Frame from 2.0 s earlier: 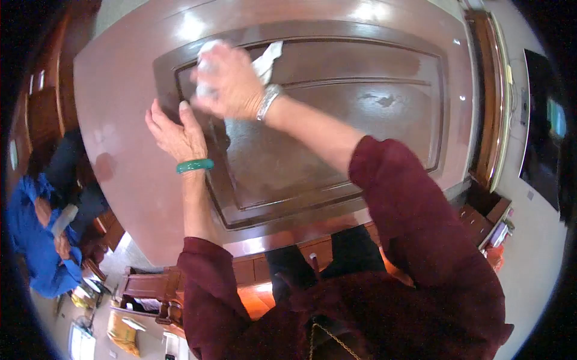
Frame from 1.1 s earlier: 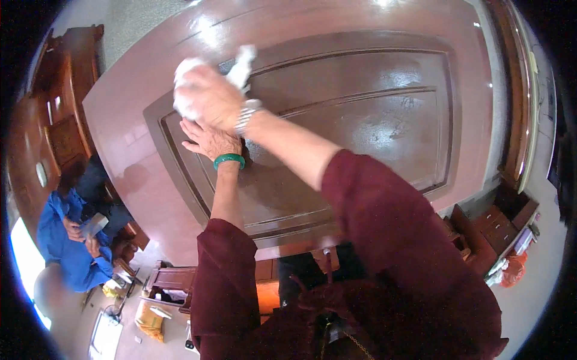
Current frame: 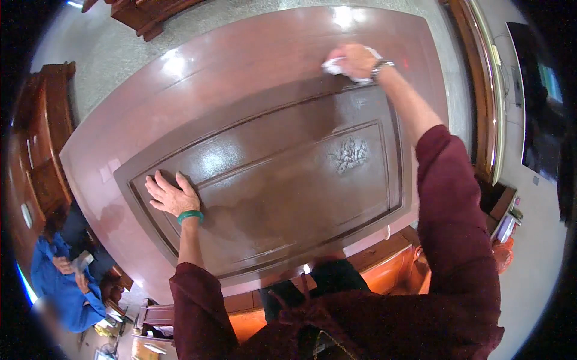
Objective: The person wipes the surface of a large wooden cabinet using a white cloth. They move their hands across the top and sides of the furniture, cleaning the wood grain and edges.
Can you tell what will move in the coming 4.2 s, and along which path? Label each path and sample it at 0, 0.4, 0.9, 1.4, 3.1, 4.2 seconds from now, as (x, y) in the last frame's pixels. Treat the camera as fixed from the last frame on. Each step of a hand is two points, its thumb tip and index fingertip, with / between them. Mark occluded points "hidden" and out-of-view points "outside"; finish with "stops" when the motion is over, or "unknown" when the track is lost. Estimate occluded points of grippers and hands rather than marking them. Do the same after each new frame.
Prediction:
white cloth: (347, 63) (255, 55) (384, 56) (369, 74) (364, 115) (402, 162)
left hand: (177, 174)/(156, 171) (179, 175)/(158, 172) (176, 174)/(155, 171) (173, 169)/(152, 168) (176, 162)/(154, 161) (168, 162)/(147, 162)
right hand: (335, 64)/(330, 62) (236, 70)/(222, 63) (408, 56)/(410, 51) (376, 81)/(383, 72) (366, 111)/(375, 98) (409, 159)/(418, 155)

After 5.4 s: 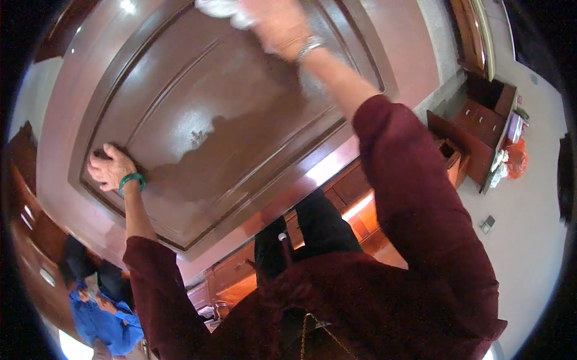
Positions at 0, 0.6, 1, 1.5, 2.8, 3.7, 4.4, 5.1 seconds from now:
white cloth: (227, 11) (199, 118) (286, 49) (181, 116) (169, 60) (356, 68) stops
right hand: (259, 26)/(248, 13) (207, 136)/(188, 132) (281, 77)/(290, 42) (185, 131)/(169, 117) (188, 68)/(165, 62) (348, 74)/(361, 66) (348, 72)/(360, 56) (349, 72)/(360, 59)

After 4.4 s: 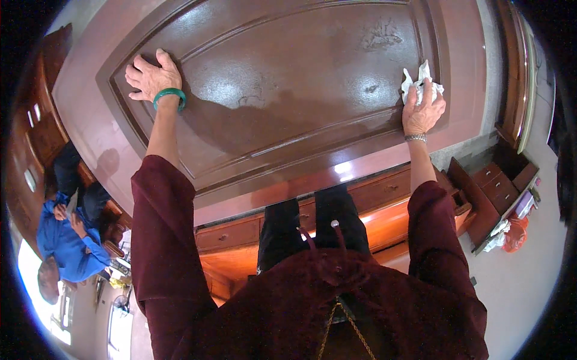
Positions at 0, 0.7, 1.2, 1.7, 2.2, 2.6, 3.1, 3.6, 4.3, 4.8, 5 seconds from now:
white cloth: (421, 86) (421, 88) (422, 81) (218, 134) (250, 1) (149, 81) outside outside (220, 35) (179, 123) (174, 145)
left hand: (161, 50)/(137, 57) (160, 50)/(137, 56) (153, 67)/(141, 60) (155, 145)/(149, 148) (158, 144)/(155, 148) (158, 144)/(153, 146) (163, 145)/(157, 147) (161, 152)/(154, 153) (155, 141)/(148, 147) (188, 224)/(195, 224) (230, 231)/(239, 234)
right hand: (412, 87)/(427, 78) (412, 88)/(425, 80) (414, 83)/(426, 77) (223, 158)/(205, 141) (237, 4)/outside (156, 86)/(137, 78) outside (207, 0)/outside (212, 54)/(201, 38) (176, 132)/(161, 122) (175, 158)/(161, 146)

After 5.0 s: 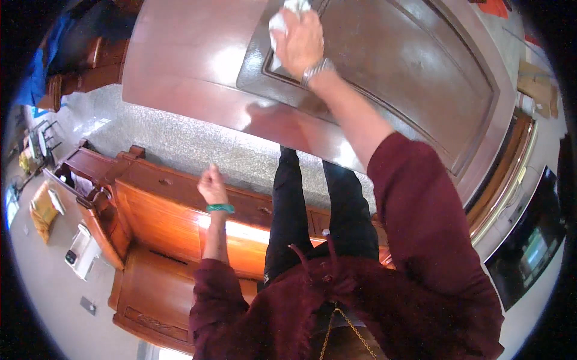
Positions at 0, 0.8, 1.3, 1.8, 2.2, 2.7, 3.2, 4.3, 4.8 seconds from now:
white cloth: (287, 25) (248, 15) (215, 79) (205, 66) (165, 58) (198, 37) (220, 111) (452, 153) (467, 170)
left hand: (212, 165)/(219, 176) (276, 205)/(277, 208) (233, 122)/(201, 110) (221, 68)/(224, 49) (195, 54)/(176, 38) (204, 33)/(196, 18) (223, 110)/(209, 101) (420, 139)/(423, 129) (420, 139)/(421, 128)
right hand: (279, 33)/(285, 12) (230, 9)/outside (261, 30)/(260, 16) (288, 52)/(295, 28) (286, 53)/(295, 28) (287, 52)/(293, 29) (266, 54)/(278, 35) (453, 151)/(457, 145) (470, 174)/(475, 168)

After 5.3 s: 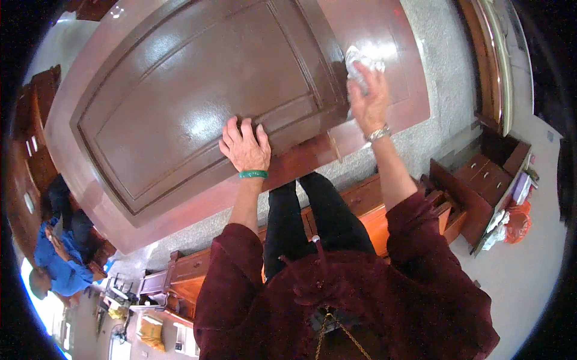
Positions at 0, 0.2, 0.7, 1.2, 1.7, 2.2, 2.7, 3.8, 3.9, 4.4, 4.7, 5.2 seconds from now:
white cloth: (362, 68) (344, 64) (273, 49) outside outside (237, 13) outside outside (346, 5) (273, 65) (274, 91) (276, 75)
left hand: (260, 127)/(248, 119) (263, 128)/(253, 121) (265, 131)/(256, 125) (257, 140)/(247, 131) (256, 141)/(246, 133) (261, 140)/(250, 131) (262, 141)/(251, 135) (259, 138)/(248, 127) (260, 135)/(249, 123) (260, 128)/(252, 121) (257, 126)/(247, 120) (313, 78)/(295, 64)
right hand: (356, 82)/(356, 65) (331, 83)/(332, 56) (281, 64)/(266, 41) (286, 2)/outside outside (248, 26)/(232, 27) outside outside (352, 5)/outside (287, 86)/(259, 67) (314, 35)/(308, 26) (324, 43)/(319, 25)

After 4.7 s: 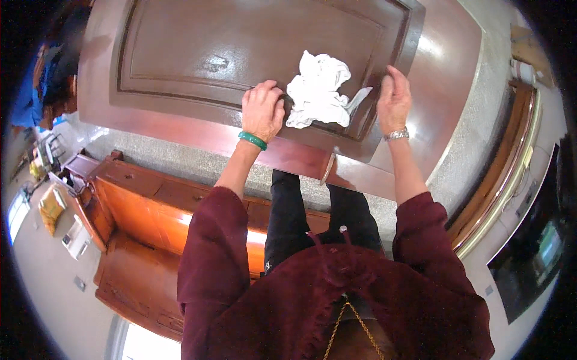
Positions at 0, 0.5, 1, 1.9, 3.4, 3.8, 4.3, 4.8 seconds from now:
white cloth: (319, 90) (329, 80) (174, 82) (170, 72) outside (370, 40) (367, 95) (396, 111)
left hand: (282, 104)/(279, 93) (354, 107)/(352, 86) (186, 86)/(170, 78) (185, 70)/(171, 64) (333, 1)/outside (373, 51)/(385, 37) (372, 92)/(369, 81) (395, 47)/(392, 22)
right hand: (385, 79)/(388, 69) (384, 89)/(393, 75) (381, 87)/(392, 75) (379, 88)/(393, 78) (371, 91)/(386, 81) (371, 93)/(383, 79) (384, 95)/(390, 82) (388, 125)/(398, 108)

